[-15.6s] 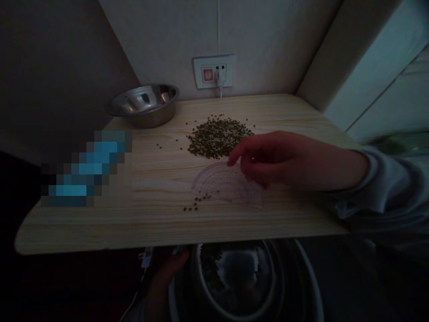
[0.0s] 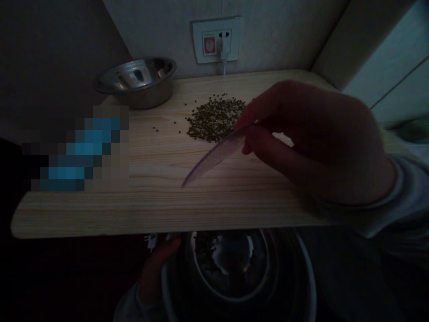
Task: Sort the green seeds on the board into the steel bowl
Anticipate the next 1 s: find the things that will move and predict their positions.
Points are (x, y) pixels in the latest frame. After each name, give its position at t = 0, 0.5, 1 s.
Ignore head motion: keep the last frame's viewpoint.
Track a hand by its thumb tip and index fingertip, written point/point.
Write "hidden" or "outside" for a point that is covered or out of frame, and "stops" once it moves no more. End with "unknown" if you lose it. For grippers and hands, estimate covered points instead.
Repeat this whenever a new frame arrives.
clear plastic protractor: (216, 157) (206, 184) (237, 176)
right hand: (252, 145)/(237, 137) (234, 177)/(211, 180) (253, 156)/(237, 169)

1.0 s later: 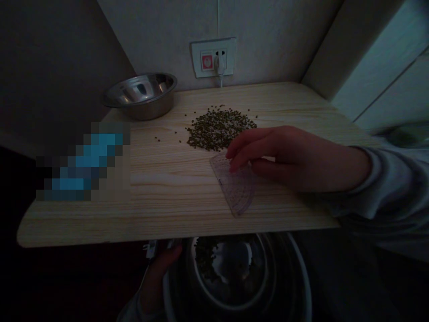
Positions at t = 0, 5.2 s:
clear plastic protractor: (234, 183) (253, 134)
large steel bowl: (233, 275) (245, 260)
left hand: (173, 236)/(182, 225) (187, 243)/(188, 221)
right hand: (248, 165)/(234, 177) (271, 134)/(253, 129)

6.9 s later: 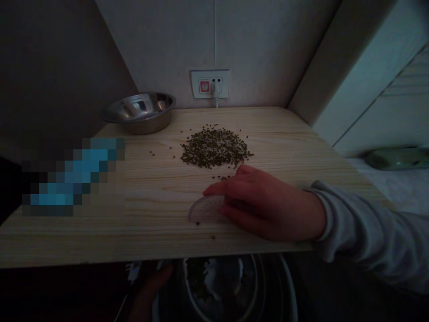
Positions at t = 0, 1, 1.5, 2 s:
clear plastic protractor: (206, 211) (223, 202) (253, 161) (254, 179)
large steel bowl: (227, 287) (224, 292) (231, 288) (237, 285)
left hand: (157, 259)/(161, 256) (154, 278)/(155, 281) unknown
right hand: (226, 212)/(204, 199) (247, 202)/(223, 186) (266, 157)/(253, 153) (267, 176)/(261, 175)

